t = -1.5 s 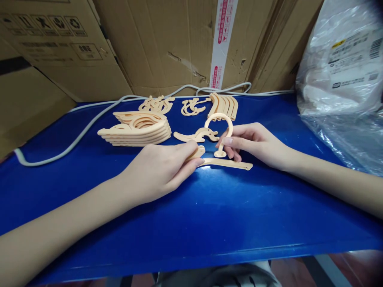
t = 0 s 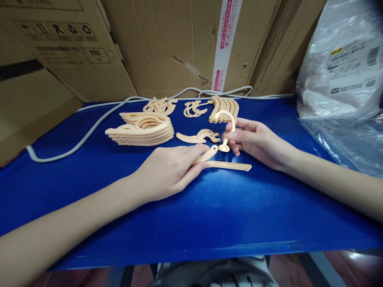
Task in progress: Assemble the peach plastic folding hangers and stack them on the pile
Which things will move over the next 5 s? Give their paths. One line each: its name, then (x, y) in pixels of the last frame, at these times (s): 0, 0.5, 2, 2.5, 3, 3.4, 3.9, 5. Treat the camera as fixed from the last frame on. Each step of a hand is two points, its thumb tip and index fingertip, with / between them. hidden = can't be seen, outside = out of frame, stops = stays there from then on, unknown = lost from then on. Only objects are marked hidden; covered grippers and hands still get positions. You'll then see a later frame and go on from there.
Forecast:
peach plastic hanger hook: (232, 120) (231, 122) (230, 125) (229, 126) (227, 132) (225, 132) (229, 130) (233, 130)
peach plastic hanger arm: (197, 159) (200, 159) (205, 160) (206, 159) (210, 164) stops
left hand: (205, 163)/(206, 155) (201, 164)/(209, 156) (206, 168)/(212, 152) (205, 167)/(212, 153) (207, 171)/(214, 156) (204, 172)/(212, 156) (203, 169)/(208, 155) (203, 168)/(206, 158)
right hand: (226, 137)/(227, 131) (225, 138)/(222, 125) (225, 141)/(217, 119) (226, 143)/(215, 119) (226, 148)/(211, 122) (223, 148)/(210, 123) (223, 147)/(213, 123) (226, 142)/(212, 121)

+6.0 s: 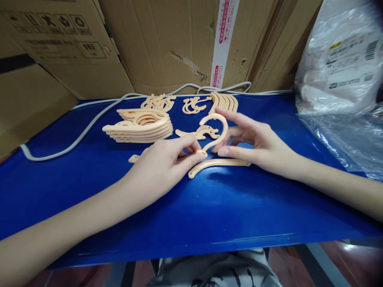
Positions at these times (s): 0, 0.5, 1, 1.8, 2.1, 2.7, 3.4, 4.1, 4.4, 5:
peach plastic hanger hook: (224, 123) (196, 124) (203, 125) (204, 127) (203, 126) (207, 127) (217, 132) (215, 141) (215, 141) (207, 133)
peach plastic hanger arm: (171, 158) (169, 170) (172, 172) (172, 178) (172, 177) (175, 173) (182, 168) (166, 163) (166, 164) (186, 171)
peach plastic hanger arm: (219, 162) (220, 155) (222, 157) (218, 163) (217, 163) (219, 163) (228, 156) (225, 153) (223, 151) (217, 134)
left hand: (206, 154)/(199, 160) (197, 151)/(198, 149) (203, 149)/(203, 156) (204, 154)/(202, 159) (204, 153)/(202, 159) (204, 155)/(210, 160) (208, 167)/(200, 175) (209, 174)/(193, 173) (210, 176)/(192, 174) (211, 178)/(208, 169)
right hand: (219, 155)/(206, 117) (223, 152)/(216, 157) (218, 162)/(215, 158) (216, 167)/(213, 160) (215, 167)/(215, 164) (216, 166)/(219, 168) (218, 166)/(226, 160) (218, 172)/(213, 126) (217, 172)/(212, 130) (223, 155)/(219, 156)

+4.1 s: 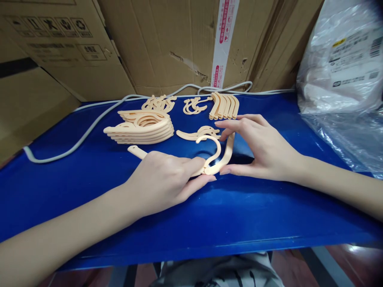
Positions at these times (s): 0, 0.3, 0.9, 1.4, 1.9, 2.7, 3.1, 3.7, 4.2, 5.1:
peach plastic hanger hook: (217, 143) (217, 143) (209, 134) (224, 135) (225, 144) (228, 144) (233, 144) (233, 139) (226, 138) (232, 130)
peach plastic hanger arm: (168, 166) (168, 166) (188, 173) (221, 167) (225, 165) (225, 167) (226, 171) (229, 168) (222, 162) (227, 157)
peach plastic hanger arm: (227, 155) (225, 152) (219, 136) (228, 129) (226, 138) (231, 139) (239, 138) (246, 131) (232, 130) (240, 120)
peach notched hanger end piece: (202, 129) (202, 129) (202, 129) (202, 129) (202, 129) (202, 129) (211, 130) (219, 119) (193, 137) (200, 156)
left hand: (212, 177)/(195, 176) (212, 178)/(194, 176) (213, 181)/(210, 171) (209, 172)/(205, 166) (204, 168)/(212, 163) (201, 148)/(210, 141) (203, 130)/(204, 133) (208, 122)/(211, 121) (197, 138)/(188, 151) (213, 160)/(197, 168)
right hand: (220, 175)/(215, 127) (219, 174)/(214, 132) (226, 158)/(221, 158) (241, 142)/(235, 145) (240, 145)/(232, 149) (229, 171)/(230, 170) (231, 175)/(234, 176) (234, 172)/(231, 168) (223, 166)/(216, 159) (225, 163)/(220, 153)

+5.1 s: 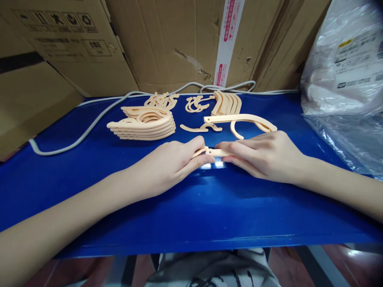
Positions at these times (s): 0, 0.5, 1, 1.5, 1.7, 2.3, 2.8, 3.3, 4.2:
peach plastic hanger hook: (233, 127) (232, 129) (230, 131) (227, 136) (225, 136) (226, 137) (225, 135) (224, 137) (219, 135)
peach plastic hanger arm: (227, 153) (226, 158) (225, 159) (224, 160) (224, 160) (223, 160) (223, 160) (221, 161) (231, 158)
peach plastic hanger arm: (242, 117) (241, 119) (239, 122) (236, 130) (235, 130) (234, 129) (233, 129) (231, 129) (227, 130)
peach notched hanger end piece: (201, 151) (201, 156) (203, 156) (201, 160) (199, 162) (197, 163) (198, 164) (196, 166) hidden
left hand: (213, 155)/(198, 163) (212, 163)/(197, 166) (201, 162)/(192, 162) (204, 161)/(185, 164) (204, 163)/(187, 165) (202, 165)/(184, 172) (202, 165)/(188, 171) (211, 172)/(191, 169) (209, 163)/(191, 165)
right hand: (226, 159)/(221, 149) (224, 164)/(220, 154) (223, 165)/(218, 155) (224, 166)/(217, 157) (222, 166)/(216, 158) (222, 165)/(219, 159) (222, 165)/(217, 158) (221, 166)/(216, 159) (235, 130)/(233, 135)

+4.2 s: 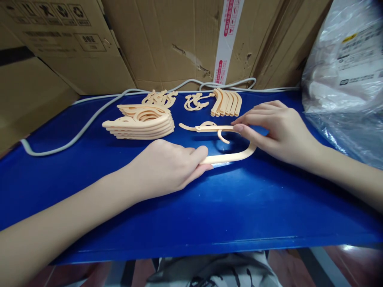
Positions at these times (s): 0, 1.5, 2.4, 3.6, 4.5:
peach plastic hanger arm: (232, 158) (235, 180) (232, 174) (230, 174) (222, 172)
peach plastic hanger arm: (229, 128) (221, 126) (227, 123) (230, 122) (225, 124)
peach notched hanger end piece: hidden (186, 168) (215, 158) (216, 163) (214, 168)
left hand: (210, 164)/(191, 166) (200, 201)/(200, 204) (207, 170)/(208, 179) (221, 188)/(219, 164) (210, 178)/(223, 172)
right hand: (237, 128)/(235, 134) (231, 142)/(219, 138) (234, 136)/(224, 134) (233, 135)/(226, 131) (231, 139)/(223, 134)

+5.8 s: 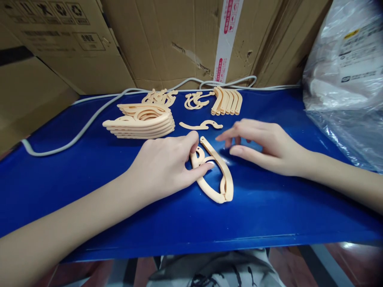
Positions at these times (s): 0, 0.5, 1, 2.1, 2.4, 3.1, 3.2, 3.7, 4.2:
peach plastic hanger hook: (213, 160) (209, 165) (201, 153) (195, 150) hidden hidden hidden hidden hidden
peach plastic hanger arm: (200, 181) (195, 160) (193, 145) (197, 138) (188, 140) (165, 145) (164, 145) (160, 145) (160, 145)
peach plastic hanger arm: (223, 164) (212, 183) (203, 169) (195, 166) (201, 163) (201, 161) (201, 160) (197, 158) (196, 159)
peach notched hanger end piece: (200, 155) (206, 159) (204, 148) (201, 143) hidden hidden hidden hidden hidden
peach notched hanger end piece: (200, 127) (219, 129) (226, 135) (224, 132) (225, 132) (233, 134) (237, 134) (230, 141) (230, 142)
left hand: (209, 163)/(190, 157) (199, 163)/(199, 156) (189, 150)/(198, 148) (186, 142)/(191, 143) (210, 159)/(211, 155) (206, 160)/(206, 162) (205, 160)/(205, 162) (201, 158)/(201, 161) (205, 161)/(201, 159)
right hand: (230, 153)/(217, 142) (228, 135)/(234, 134) (239, 128)/(242, 130) (233, 134)/(224, 128) (232, 133)/(225, 129) (233, 131)/(235, 129) (234, 131)/(239, 131) (236, 140)/(229, 141) (225, 148)/(220, 141)

